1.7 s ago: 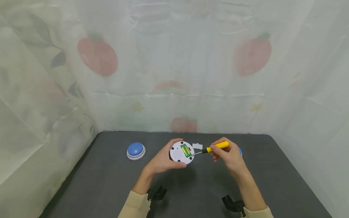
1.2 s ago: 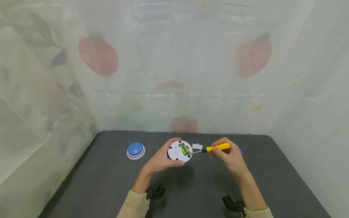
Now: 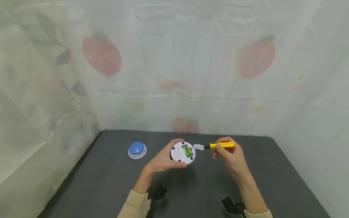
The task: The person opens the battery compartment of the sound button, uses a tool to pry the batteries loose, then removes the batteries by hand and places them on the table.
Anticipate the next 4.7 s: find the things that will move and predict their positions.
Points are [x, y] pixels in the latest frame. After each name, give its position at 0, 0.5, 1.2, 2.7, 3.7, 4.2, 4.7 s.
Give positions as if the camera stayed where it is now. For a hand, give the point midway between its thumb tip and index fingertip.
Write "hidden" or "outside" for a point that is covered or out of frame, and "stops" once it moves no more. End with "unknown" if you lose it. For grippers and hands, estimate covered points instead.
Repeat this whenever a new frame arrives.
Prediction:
yellow-handled screwdriver: [213, 146] [207, 144] [205, 142] [204, 141] [204, 141] [204, 140] [208, 145]
right hand: [213, 146] [206, 143] [203, 140] [202, 139] [201, 138] [203, 136] [207, 146]

